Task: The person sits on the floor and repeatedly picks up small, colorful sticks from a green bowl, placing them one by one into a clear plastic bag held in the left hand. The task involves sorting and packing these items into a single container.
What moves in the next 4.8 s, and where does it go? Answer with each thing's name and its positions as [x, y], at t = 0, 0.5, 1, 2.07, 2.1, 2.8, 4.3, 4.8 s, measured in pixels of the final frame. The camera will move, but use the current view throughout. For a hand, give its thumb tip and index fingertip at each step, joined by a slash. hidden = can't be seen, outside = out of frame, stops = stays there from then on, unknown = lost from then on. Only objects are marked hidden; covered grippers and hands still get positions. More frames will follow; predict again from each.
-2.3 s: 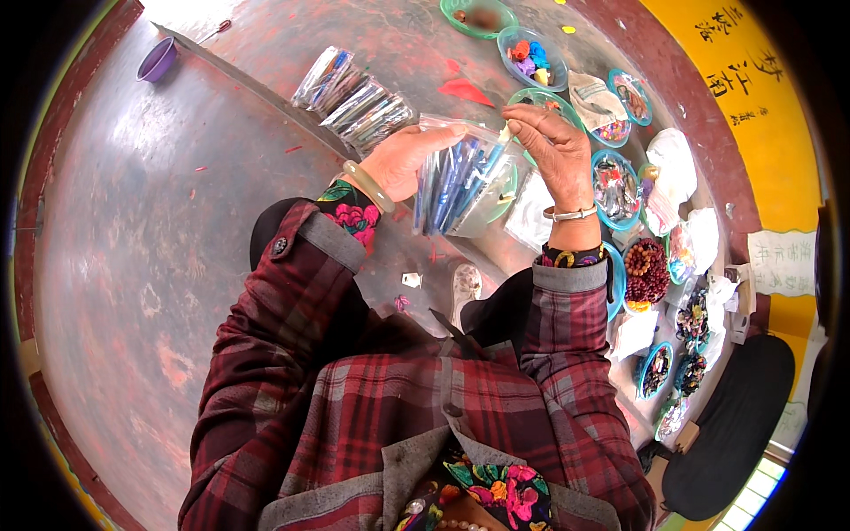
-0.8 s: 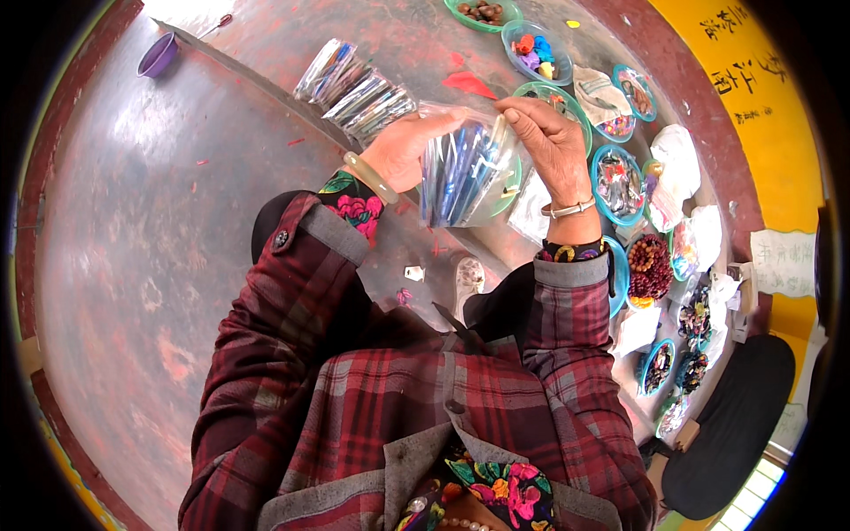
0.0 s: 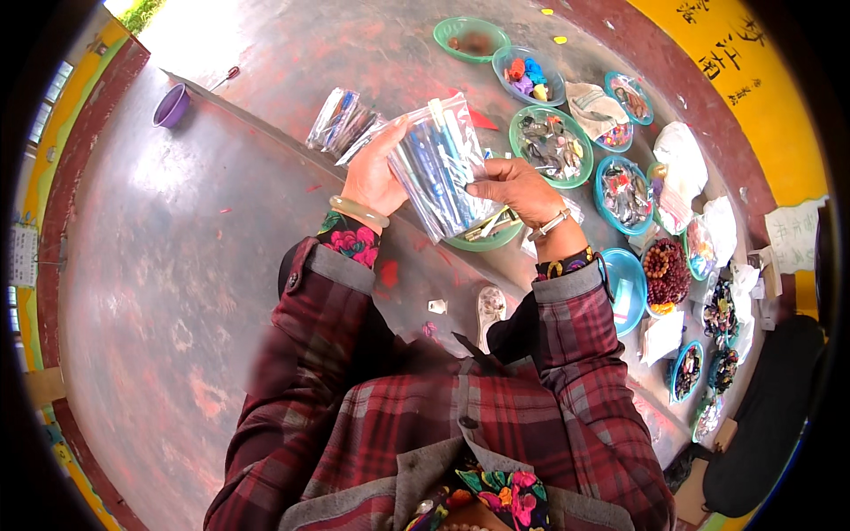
clear zip bag of pens: [441, 167] [451, 177] [462, 173] [423, 151] [423, 152] [433, 160] [463, 210] [459, 208]
blue pen with pale cap: [454, 157] [471, 169] [484, 170] hidden hidden hidden hidden hidden
yellow pen with white cap: hidden hidden hidden hidden hidden [552, 140] [542, 138] [528, 147]
left hand: [403, 118]/[427, 114] [424, 126]/[464, 123] [446, 155]/[465, 126] [371, 109]/[396, 98] [372, 110]/[397, 98] [393, 117]/[421, 109] [456, 172]/[474, 169] [457, 169]/[481, 174]
right hand: [469, 191]/[460, 179] [492, 143]/[485, 132] [506, 124]/[499, 129] [495, 217]/[495, 216] [495, 217]/[495, 216] [552, 151]/[564, 106] [555, 118]/[573, 78] [538, 124]/[552, 83]

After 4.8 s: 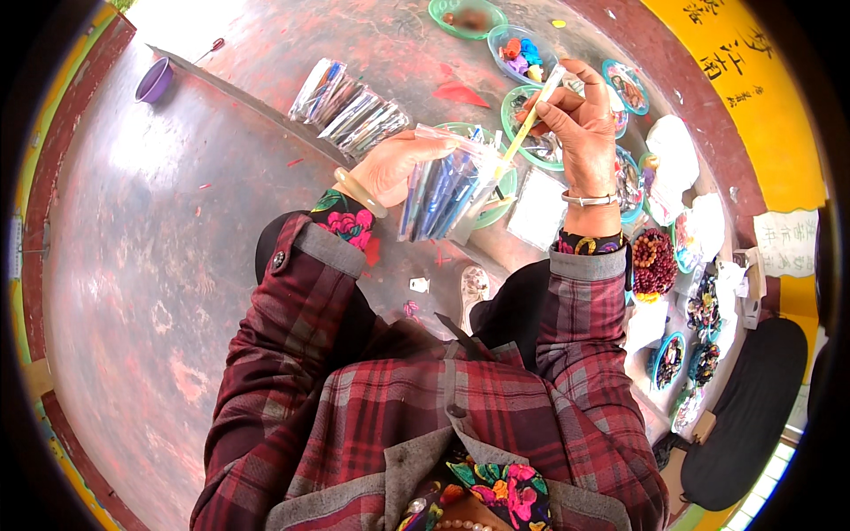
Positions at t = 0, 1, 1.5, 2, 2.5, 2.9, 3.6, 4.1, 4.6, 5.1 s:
clear zip bag of pens: [449, 186] [452, 179] [451, 177] [450, 175] [438, 158] [440, 159] [460, 146] [454, 144] [447, 143] [433, 133]
yellow pen with white cap: [526, 126] [488, 172] [483, 177] [478, 177] [472, 167] [475, 167] hidden hidden hidden hidden
left hand: [449, 144]/[473, 151] [439, 125]/[470, 131] [436, 122]/[470, 125] [429, 116]/[462, 117] [408, 95]/[450, 98] [408, 96]/[445, 99] [438, 140]/[453, 117] [441, 130]/[448, 107] [435, 125]/[444, 106] [438, 121]/[440, 91]
right hand: [539, 103]/[557, 62] [509, 116]/[513, 109] [503, 127]/[503, 119] [500, 123]/[501, 111] [467, 147]/[460, 136] [466, 151]/[460, 136] [470, 154]/[459, 122] [466, 148]/[459, 134] [464, 150]/[457, 134] [484, 137]/[479, 127]

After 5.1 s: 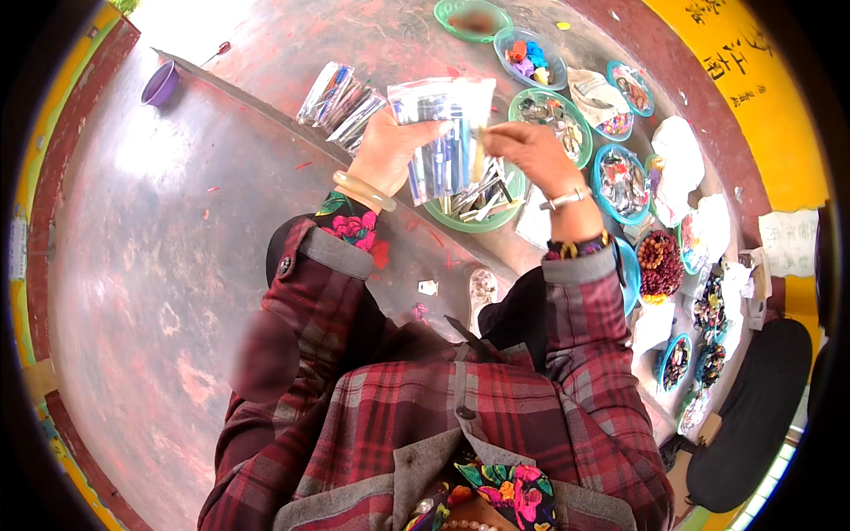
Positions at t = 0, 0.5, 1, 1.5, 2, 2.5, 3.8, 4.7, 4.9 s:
clear zip bag of pens: [444, 138] [434, 136] [443, 138] [437, 139] [409, 104] [412, 106] [472, 181] [476, 190] [476, 189]
black pen with white cap: hidden hidden hidden hidden hidden hidden [556, 100] [519, 109] [519, 108]
left hand: [449, 126]/[451, 96] [440, 126]/[443, 99] [445, 125]/[449, 101] [443, 125]/[446, 100] [410, 79]/[418, 65] [413, 82]/[419, 68] [487, 172]/[501, 152] [489, 160]/[503, 154] [485, 153]/[499, 152]
right hand: [494, 142]/[489, 132] [641, 528]/[632, 500] outside outside [515, 143]/[513, 137] [504, 194]/[513, 186] [555, 103]/[600, 69] [522, 109]/[553, 68] [520, 109]/[552, 67]

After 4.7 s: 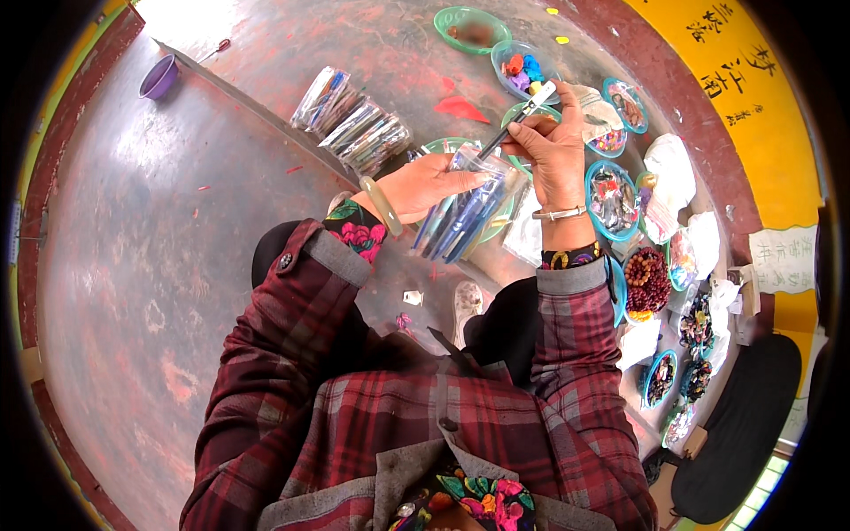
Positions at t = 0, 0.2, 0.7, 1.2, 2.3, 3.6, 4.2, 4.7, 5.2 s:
clear zip bag of pens: [465, 206] [464, 204] [464, 203] [461, 198] [456, 195] [420, 146] [430, 154] [450, 185] [453, 193]
black pen with white cap: [511, 125] [512, 125] [492, 134] [471, 157] [452, 184] hidden hidden hidden hidden
white pen: hidden hidden hidden hidden hidden hidden [548, 116] [532, 114] [513, 126]
left hand: [479, 176]/[494, 170] [475, 169]/[490, 168] [467, 149]/[484, 158] [466, 143]/[484, 155] [458, 137]/[476, 147] [420, 113]/[431, 95] [434, 123]/[448, 108] [465, 158]/[481, 150] [459, 150]/[479, 149]
right hand: [514, 126]/[548, 84] [512, 126]/[547, 84] [488, 138]/[519, 89] [490, 136]/[495, 108] [477, 145]/[476, 137] [480, 187]/[493, 188] [582, 118]/[578, 108] [581, 102]/[586, 88] [556, 102]/[555, 89]

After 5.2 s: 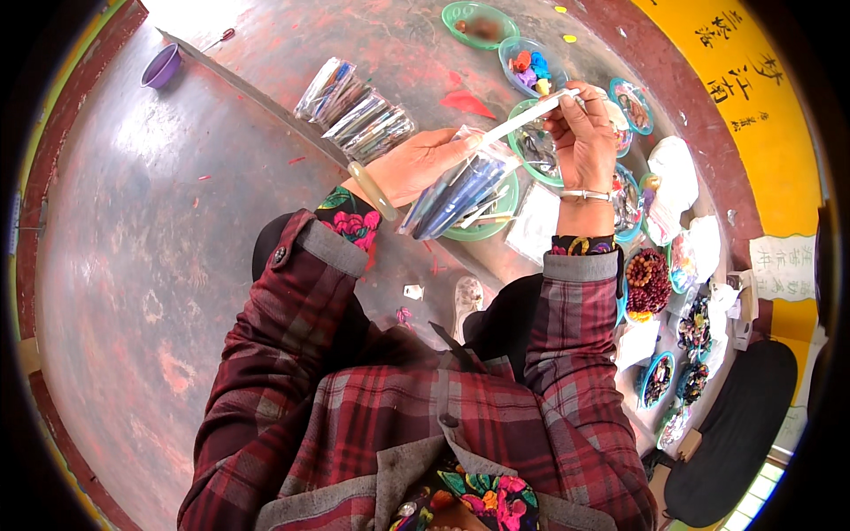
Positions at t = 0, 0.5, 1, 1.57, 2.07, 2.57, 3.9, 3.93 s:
clear zip bag of pens: [460, 186] [459, 187] [454, 179] [450, 175] [447, 148] [458, 137] [427, 116] [428, 117]
white pen: [522, 121] [497, 135] [449, 170] [435, 173] [420, 154] [429, 145] [405, 122] [406, 123]
left hand: [467, 142]/[487, 142] [472, 142]/[491, 147] [462, 132]/[478, 133] [446, 115]/[465, 115] [405, 78]/[443, 79] [454, 134]/[467, 115] [430, 109]/[441, 93] [429, 108]/[441, 93]
right hand: [566, 98]/[566, 86] [532, 105]/[535, 90] [481, 122]/[484, 112] [476, 126]/[479, 99] [456, 178]/[439, 145] [463, 157]/[455, 127] [544, 128]/[539, 129] [550, 123]/[544, 124]

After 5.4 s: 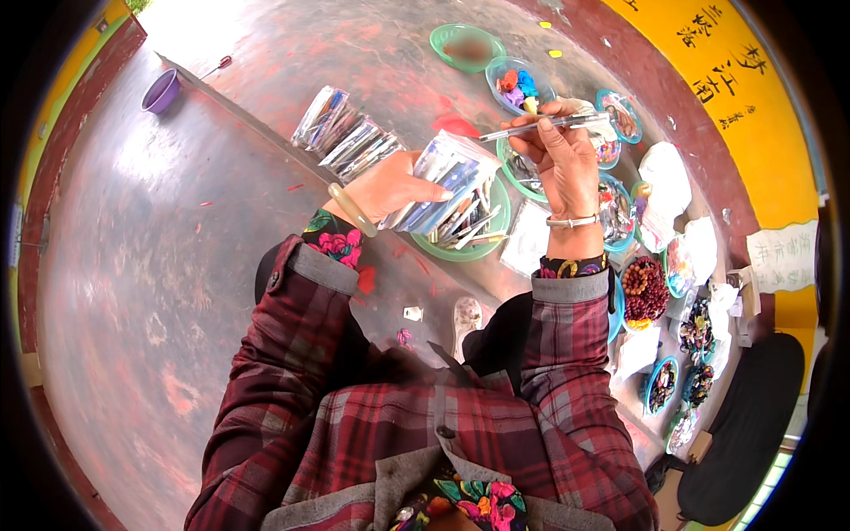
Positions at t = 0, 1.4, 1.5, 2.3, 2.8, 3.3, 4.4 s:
clear zip bag of pens: [441, 182] [448, 196] [450, 200] [447, 192] [433, 166] [414, 149] [417, 155]
clear gray pen: [542, 126] [488, 161] [484, 170] [456, 188] hidden hidden hidden
left hand: [446, 192]/[456, 173] [455, 195]/[466, 181] [457, 200]/[469, 184] [456, 184]/[469, 172] [440, 162]/[451, 142] [416, 137]/[425, 124] [416, 143]/[430, 132]
right hand: [540, 121]/[543, 107] [527, 134]/[522, 122] [519, 139]/[514, 127] [487, 153]/[483, 138] [509, 127]/[493, 123] [465, 197]/[470, 197] [484, 143]/[470, 131]

